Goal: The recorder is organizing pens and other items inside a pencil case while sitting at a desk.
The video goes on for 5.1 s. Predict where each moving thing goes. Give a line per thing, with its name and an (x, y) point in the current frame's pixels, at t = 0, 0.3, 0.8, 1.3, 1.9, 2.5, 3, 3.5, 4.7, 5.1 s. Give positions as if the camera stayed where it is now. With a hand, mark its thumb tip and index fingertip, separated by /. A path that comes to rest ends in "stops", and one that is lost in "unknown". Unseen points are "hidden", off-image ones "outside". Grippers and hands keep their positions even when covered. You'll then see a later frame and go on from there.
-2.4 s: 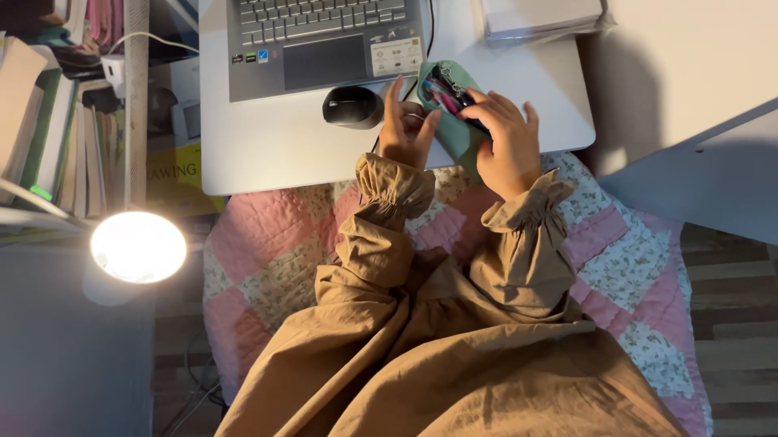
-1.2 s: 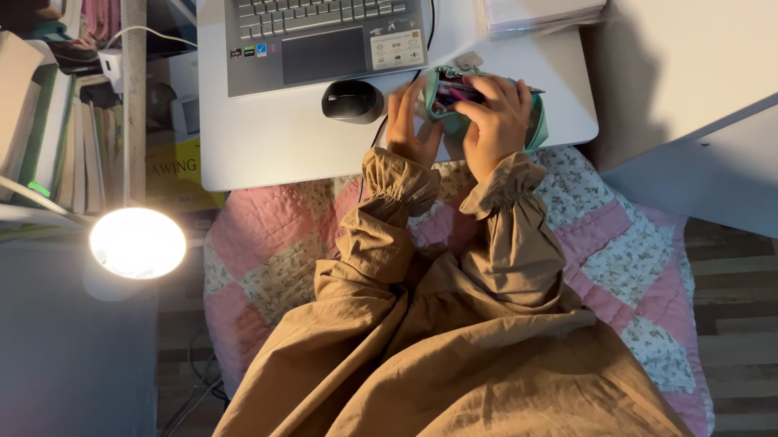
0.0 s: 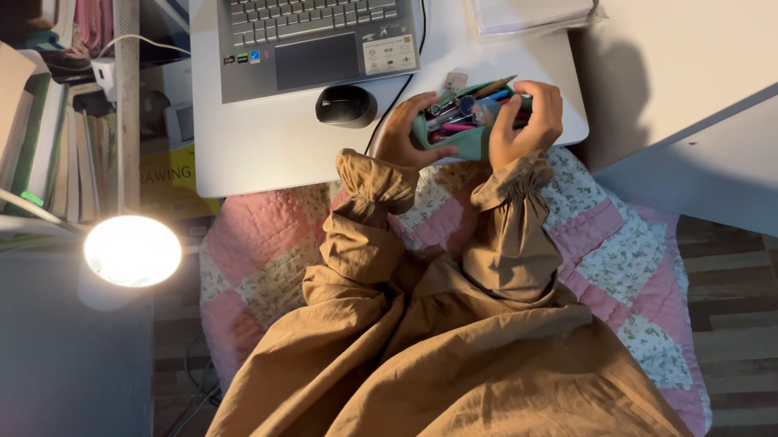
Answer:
mint green pencil case: (472, 124) (472, 120) (479, 104) (479, 99) (477, 100) (476, 101) (476, 101) (475, 108) (479, 98) (490, 108)
keychain with blue bell and charm: (468, 107) (464, 105) (461, 97) hidden hidden (446, 114) (446, 110) (475, 102) hidden (468, 124)
left hand: (458, 156)/(437, 97) (469, 143)/(430, 102) (468, 139)/(424, 98) (455, 142)/(429, 114) (454, 151)/(442, 88) (440, 141)/(435, 100) (442, 135)/(423, 123) (448, 140)/(423, 130) (442, 137)/(426, 126) (470, 104)/(471, 70)
right hand: (516, 98)/(519, 87) (529, 98)/(526, 84) (507, 94)/(553, 80) (448, 112)/(462, 87) (466, 131)/(459, 96) (454, 118)/(462, 114) (452, 107)/(462, 104) (484, 103)/(496, 97) (462, 95)/(478, 88) (492, 108)/(550, 97)

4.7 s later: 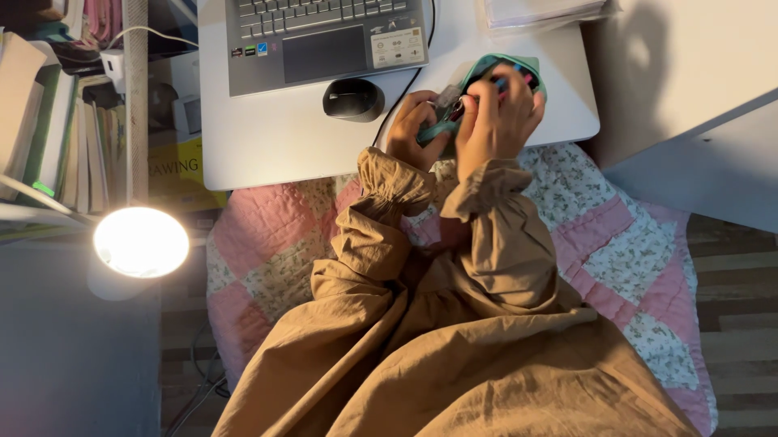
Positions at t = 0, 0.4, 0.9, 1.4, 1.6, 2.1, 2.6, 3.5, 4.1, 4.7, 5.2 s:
keychain with blue bell and charm: hidden (472, 123) (472, 123) (473, 123) (473, 123) (466, 82) (422, 79) (445, 80) stops
left hand: (445, 137)/(429, 126) (474, 102)/(476, 67) (480, 124)/(491, 81) (486, 112)/(478, 90) (490, 128)/(476, 108) (452, 93)/(456, 103) (435, 91)/(441, 81) (451, 108)/(426, 67) (461, 113)/(455, 93) (462, 113)/(449, 92) (453, 114)/(449, 96)
right hand: (466, 94)/(482, 87) (496, 107)/(556, 96) (503, 100)/(545, 69) (515, 105)/(536, 75) (518, 104)/(536, 76) (527, 100)/(540, 75) (508, 96)/(535, 72) (466, 122)/(480, 110) (482, 100)/(508, 90) (466, 130)/(483, 113) (469, 127)/(482, 121)

